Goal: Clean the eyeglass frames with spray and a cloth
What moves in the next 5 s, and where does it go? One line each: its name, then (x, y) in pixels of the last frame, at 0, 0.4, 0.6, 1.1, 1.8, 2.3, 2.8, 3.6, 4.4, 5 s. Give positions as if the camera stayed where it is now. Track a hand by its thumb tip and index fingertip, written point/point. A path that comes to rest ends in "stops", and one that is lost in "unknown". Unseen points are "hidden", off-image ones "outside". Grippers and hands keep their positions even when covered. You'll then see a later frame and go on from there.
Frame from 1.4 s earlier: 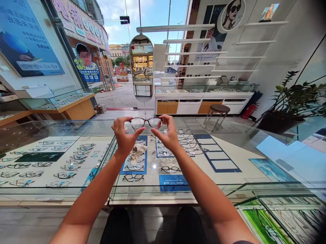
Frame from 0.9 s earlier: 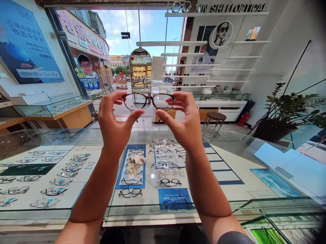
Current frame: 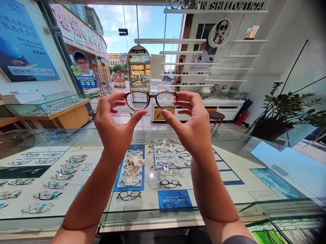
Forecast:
left hand: (148, 111)/(125, 95) (148, 112)/(129, 95) (147, 112)/(129, 95) (141, 110)/(129, 92) (140, 109)/(128, 93) (138, 109)/(127, 92) (138, 109)/(127, 93) (143, 111)/(123, 95) (147, 112)/(126, 94) (146, 111)/(125, 94)
right hand: (163, 112)/(174, 93) (167, 111)/(175, 94) (167, 112)/(174, 95) (172, 112)/(172, 97) (170, 112)/(170, 95) (170, 112)/(170, 96) (169, 113)/(170, 96) (165, 112)/(169, 97) stops

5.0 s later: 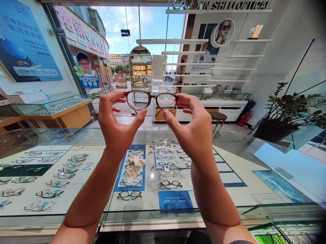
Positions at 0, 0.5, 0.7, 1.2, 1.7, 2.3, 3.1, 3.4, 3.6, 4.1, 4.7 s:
right hand: (166, 113)/(172, 94) (169, 112)/(172, 90) (170, 111)/(172, 90) (164, 111)/(170, 87) (166, 108)/(170, 89) (182, 98)/(175, 92) (184, 96)/(177, 95) (184, 97)/(176, 93) (181, 98)/(175, 92) (180, 96)/(173, 91) (175, 104)/(167, 101)

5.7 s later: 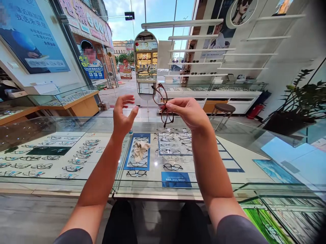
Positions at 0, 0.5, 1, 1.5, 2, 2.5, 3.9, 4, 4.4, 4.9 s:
dark tortoiseshell eyeglasses: (164, 105) (167, 116) (164, 121) (162, 122) (158, 135) (165, 130) hidden hidden hidden hidden
small white spray bottle: hidden (128, 124) (132, 123) (137, 128) (134, 129) (132, 128) stops
left hand: (136, 108)/(132, 97) (134, 125)/(125, 119) (135, 125)/(134, 124) (129, 116)/(140, 133) (140, 126)/(138, 129) (137, 126)/(134, 129) (135, 126)/(130, 123) (133, 124)/(128, 122) (133, 124)/(131, 121) (142, 128)/(141, 127)
right hand: (165, 105)/(162, 107) (168, 117)/(168, 117) (165, 120)/(165, 120) (162, 121)/(163, 122) (159, 133)/(160, 135) (163, 128)/(167, 131) (168, 139)/(167, 142) (166, 137)/(166, 140) (167, 137)/(164, 137) (167, 134)/(165, 135)

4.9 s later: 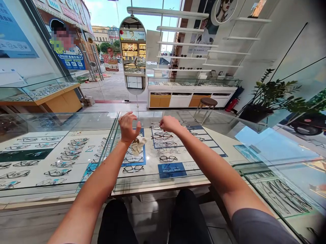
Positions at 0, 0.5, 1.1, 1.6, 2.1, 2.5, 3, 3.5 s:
thin metal-rimmed eyeglasses: (157, 125) (150, 121) (148, 124) (147, 125) (146, 123) (149, 123) (151, 122) (157, 119)
left hand: (138, 122)/(137, 121) (141, 120)/(141, 123) (146, 123)/(145, 121) (146, 122)/(145, 121) (148, 124)/(144, 122) (148, 124)/(144, 122) (132, 115)/(131, 114) (139, 118)/(134, 114)
right hand: (163, 128)/(160, 129) (154, 121)/(150, 120) (152, 125)/(146, 122) (150, 126)/(145, 124) (150, 122)/(149, 122) (151, 122)/(151, 124) (154, 124)/(155, 126) (158, 117)/(157, 119)

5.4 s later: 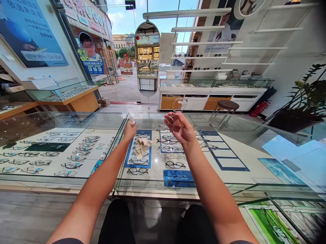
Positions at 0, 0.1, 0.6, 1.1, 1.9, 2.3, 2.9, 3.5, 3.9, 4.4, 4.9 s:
thin metal-rimmed eyeglasses: (176, 113) (174, 114) (156, 126) (151, 128) (156, 127) (158, 127) (160, 125) stops
small white spray bottle: hidden (134, 120) (140, 123) (141, 124) (149, 129) (140, 126) (131, 123) (132, 122) (132, 122) (132, 122) hidden
beige cleaning cloth: (142, 146) (142, 146) (142, 146) (142, 146) (142, 146) (142, 146) (142, 146) (142, 146) (142, 146) (144, 142) (149, 128)
right hand: (178, 114)/(177, 115) (175, 115)/(174, 116) (156, 125)/(157, 127) (151, 129)/(153, 131) (158, 123)/(159, 126) (158, 123)/(159, 125) stops

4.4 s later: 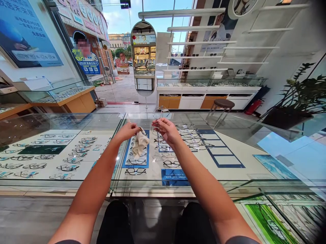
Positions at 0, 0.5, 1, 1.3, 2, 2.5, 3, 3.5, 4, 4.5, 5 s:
thin metal-rimmed eyeglasses: (158, 123) (158, 125) (152, 126) (149, 127) (148, 127) (148, 128) (148, 128) (148, 129) stops
beige cleaning cloth: (141, 142) (145, 128) (146, 126) (147, 130) (148, 124) (148, 123) (146, 123) stops
left hand: (142, 129)/(136, 133) (139, 117)/(139, 114) (142, 119)/(140, 117) (147, 121)/(139, 122) (147, 124)/(148, 121) (146, 122)/(148, 121) (149, 126)/(149, 124) (149, 124)/(147, 124) (146, 127)/(147, 124) (146, 120)/(147, 125) (150, 124)/(147, 124)
right hand: (158, 120)/(159, 123) (157, 121)/(157, 123) (154, 123)/(153, 126) (150, 127)/(150, 129) (149, 129)/(149, 132) (148, 129)/(149, 131) (149, 129)/(148, 132) (148, 131)/(147, 135) (151, 129)/(151, 131) (149, 131)/(148, 134) (149, 130)/(148, 134)

